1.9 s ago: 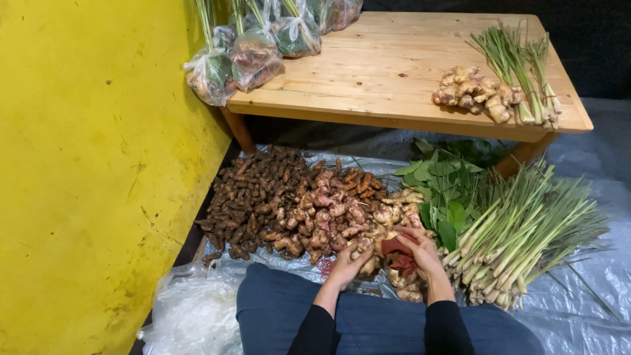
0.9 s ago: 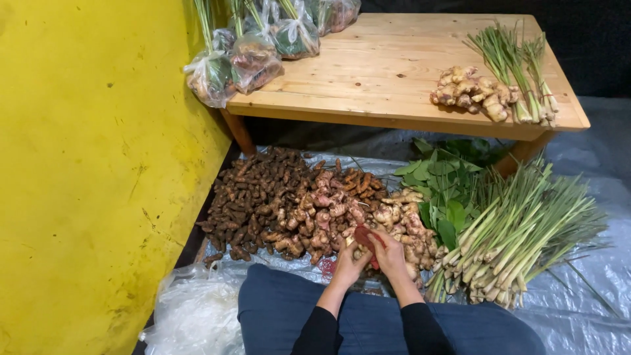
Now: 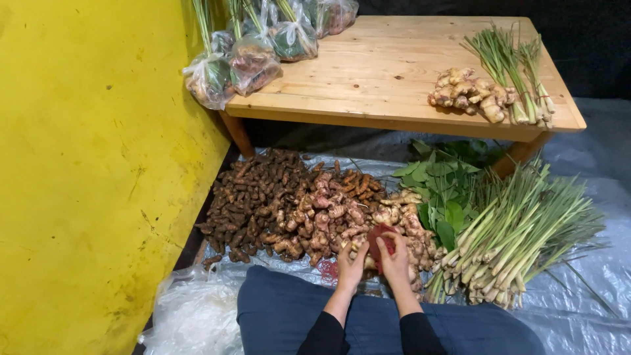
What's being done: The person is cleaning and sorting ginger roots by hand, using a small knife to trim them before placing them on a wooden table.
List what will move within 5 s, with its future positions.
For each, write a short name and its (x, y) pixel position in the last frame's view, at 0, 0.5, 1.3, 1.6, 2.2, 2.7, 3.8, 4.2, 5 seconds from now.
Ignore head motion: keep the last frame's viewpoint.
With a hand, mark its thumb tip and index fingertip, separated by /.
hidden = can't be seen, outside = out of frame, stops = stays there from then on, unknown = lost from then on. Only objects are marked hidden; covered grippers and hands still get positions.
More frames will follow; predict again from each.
red cloth: (380, 242) (391, 239) (391, 248) (376, 258) (367, 253) (379, 264) (367, 273) (362, 270) (372, 269)
knobby pale ginger root: (359, 248) (372, 259) (364, 245) (362, 239) (355, 236) (363, 252) (342, 249) (337, 246) (340, 212)
left hand: (367, 245)/(363, 247) (371, 249)/(369, 258) (373, 250)/(365, 234) (369, 244)/(368, 239) (349, 240)/(363, 240) (362, 246)/(371, 249) (340, 241)/(334, 239) (338, 241)/(340, 240) (350, 220)/(331, 208)
right hand: (377, 238)/(381, 234) (399, 230)/(400, 229) (396, 242)/(401, 243) (387, 245)/(383, 242) (363, 254)/(367, 247) (381, 245)/(385, 240) (368, 257)/(375, 245) (369, 258)/(375, 246) (374, 250)/(378, 245)

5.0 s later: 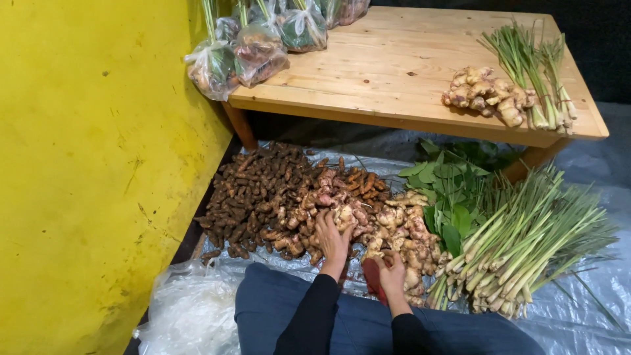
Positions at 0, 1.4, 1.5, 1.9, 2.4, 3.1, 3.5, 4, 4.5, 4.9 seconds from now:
red cloth: (374, 277) (381, 259) (382, 259) (388, 260) (387, 274) (380, 272) (368, 272) (367, 274) (371, 273) (375, 272)
elongated pale ginger piece: hidden (365, 264) (366, 265) (371, 269) (374, 257) (372, 254) (359, 250) stops
left hand: (353, 225)/(334, 212) (371, 270)/(368, 252) (373, 270)/(370, 253) (376, 277)/(374, 260) (377, 269)/(371, 253) (372, 264)/(362, 248) (354, 250)/(361, 249) (357, 249)/(365, 252) (357, 249)/(347, 243) (354, 249)/(348, 243)
right hand: (376, 258)/(381, 252) (378, 257)/(384, 241) (372, 259)/(378, 242) (380, 256)/(382, 248) (401, 250)/(396, 247) (390, 249)/(387, 247) (355, 263)/(364, 248) (365, 262)/(364, 257) (372, 255)/(372, 249) (371, 254)/(377, 245)

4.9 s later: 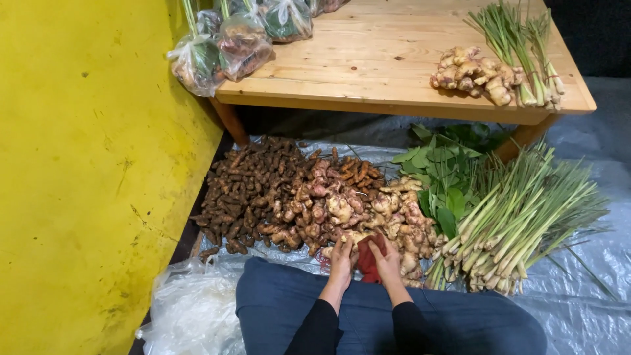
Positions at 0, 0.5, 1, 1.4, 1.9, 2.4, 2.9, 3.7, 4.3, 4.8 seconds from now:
red cloth: (369, 257) (375, 257) (383, 259) (378, 260) (370, 262) (361, 269) stops
knobby pale ginger root: (339, 207) (339, 207) (339, 207) (339, 207) (339, 207) (339, 207) (337, 213) (370, 179) (423, 98) (442, 80)
elongated pale ginger piece: (356, 240) (356, 240) (366, 236) (366, 236) (345, 239) (317, 236) (310, 237) (337, 205) (401, 91) (418, 81)
small ginger piece: (327, 251) (327, 251) (345, 252) (345, 252) (351, 247) (328, 242) (319, 245) (344, 217) (412, 99) hidden
left hand: (350, 237)/(344, 232) (352, 236)/(351, 230) (339, 248)/(336, 244) (343, 251)/(337, 244) (364, 242)/(344, 232) (328, 232)/(309, 228) (318, 237)/(301, 231) (335, 202)/(322, 200) (403, 80)/(384, 89) (436, 71)/(413, 75)
right hand: (366, 241)/(372, 232) (373, 243)/(376, 241) (391, 241)/(393, 237) (383, 244)/(383, 238) (370, 246)/(370, 240) (352, 232)/(358, 224) (339, 223)/(358, 213) (376, 189)/(384, 181) (418, 107)/(435, 99) (424, 91)/(438, 75)

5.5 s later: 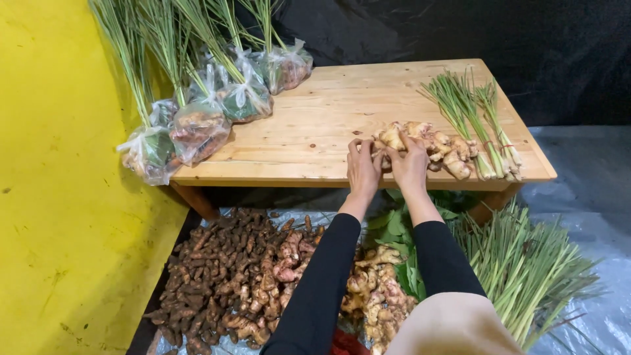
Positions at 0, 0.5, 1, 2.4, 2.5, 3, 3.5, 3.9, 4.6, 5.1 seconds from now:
red cloth: (346, 344) (346, 344) (346, 344) (403, 350) (404, 351) (401, 330) (374, 333) (381, 344) (389, 331) (363, 311)
large branched ginger root: hidden hidden hidden (391, 317) (392, 316) (347, 324) (348, 342) (348, 338) (350, 336) outside
left hand: (384, 154)/(374, 142) (385, 168)/(370, 146) (369, 191)/(363, 175) (394, 323)/(380, 295) (391, 320)/(383, 303) (345, 325)/(338, 319) (351, 353)/(342, 346) (335, 341)/(328, 329) (340, 343)/(326, 330) outside/(355, 352)
right hand: (384, 151)/(400, 133) (387, 158)/(399, 134) (403, 203)/(400, 197) (426, 348)/(428, 342) (431, 351)/(431, 338) (437, 334)/(422, 324) (379, 327)/(375, 323) (390, 318)/(372, 324) (397, 323)/(395, 307) (347, 330)/(356, 309)

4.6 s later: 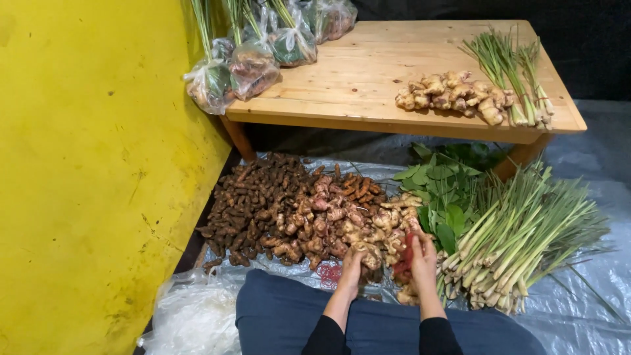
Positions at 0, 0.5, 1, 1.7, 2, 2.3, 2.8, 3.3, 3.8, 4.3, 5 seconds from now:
red cloth: (405, 253) (386, 235) (401, 238) (409, 231) (411, 235) (401, 224) (421, 237) (401, 235) (409, 235) (390, 232) (401, 230)
large branched ginger root: (373, 250) (373, 268) (379, 256) (380, 252) (380, 249) (385, 249) (378, 231) (375, 225) (378, 232) (364, 232) (366, 233)
left hand: (365, 252)/(352, 247) (370, 266)/(377, 259) (382, 264)/(370, 251) (378, 255)/(373, 250) (387, 256)/(377, 248) (391, 261)/(380, 252) (375, 237)/(361, 233) (391, 256)/(370, 230) (369, 232)/(370, 234) (383, 242)/(364, 235) (378, 249)/(364, 241)
right hand: (415, 239)/(415, 229) (373, 239)/(381, 227) (398, 222)/(397, 234) (401, 222)/(402, 224) (434, 209)/(414, 217) (388, 224)/(392, 229) (451, 215)/(425, 220) (399, 230)/(397, 232) (408, 230)/(405, 229) (381, 233)/(393, 216) (385, 231)/(395, 215)

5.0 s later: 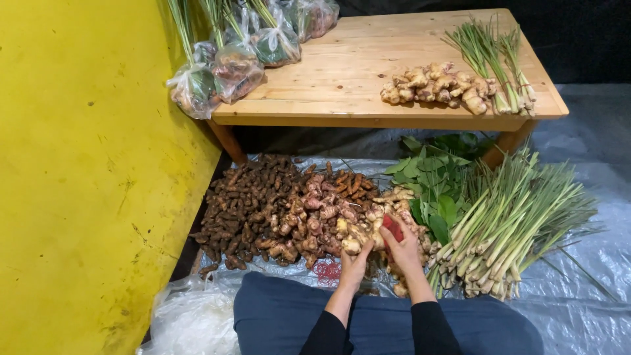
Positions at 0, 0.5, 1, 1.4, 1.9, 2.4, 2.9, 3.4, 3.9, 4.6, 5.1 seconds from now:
red cloth: (392, 228) (402, 238) (405, 241) (412, 238) (405, 237) (397, 247) (405, 241) (404, 238) (399, 248) (392, 268) (376, 287)
large branched ginger root: (360, 233) (370, 236) (380, 236) (383, 243) (380, 250) (382, 242) (383, 236) (381, 236) (380, 232) (376, 227) (380, 202)
left hand: (373, 248)/(359, 241) (378, 256)/(364, 238) (354, 226)/(367, 236) (366, 250)/(365, 238) (376, 257)/(374, 239) (379, 259)/(389, 239) (381, 251)/(371, 241) (372, 252)/(367, 242) (364, 247)/(364, 238) (362, 248)/(362, 234) (367, 225)/(368, 212)
right hand: (379, 230)/(388, 214) (426, 218)/(406, 220) (403, 226)/(398, 242) (425, 218)/(417, 219) (403, 224)/(407, 226) (404, 224)/(398, 223) (410, 225)/(409, 218) (406, 223)/(403, 214) (409, 225)/(403, 227) (400, 239)/(394, 238) (393, 219)/(397, 213)

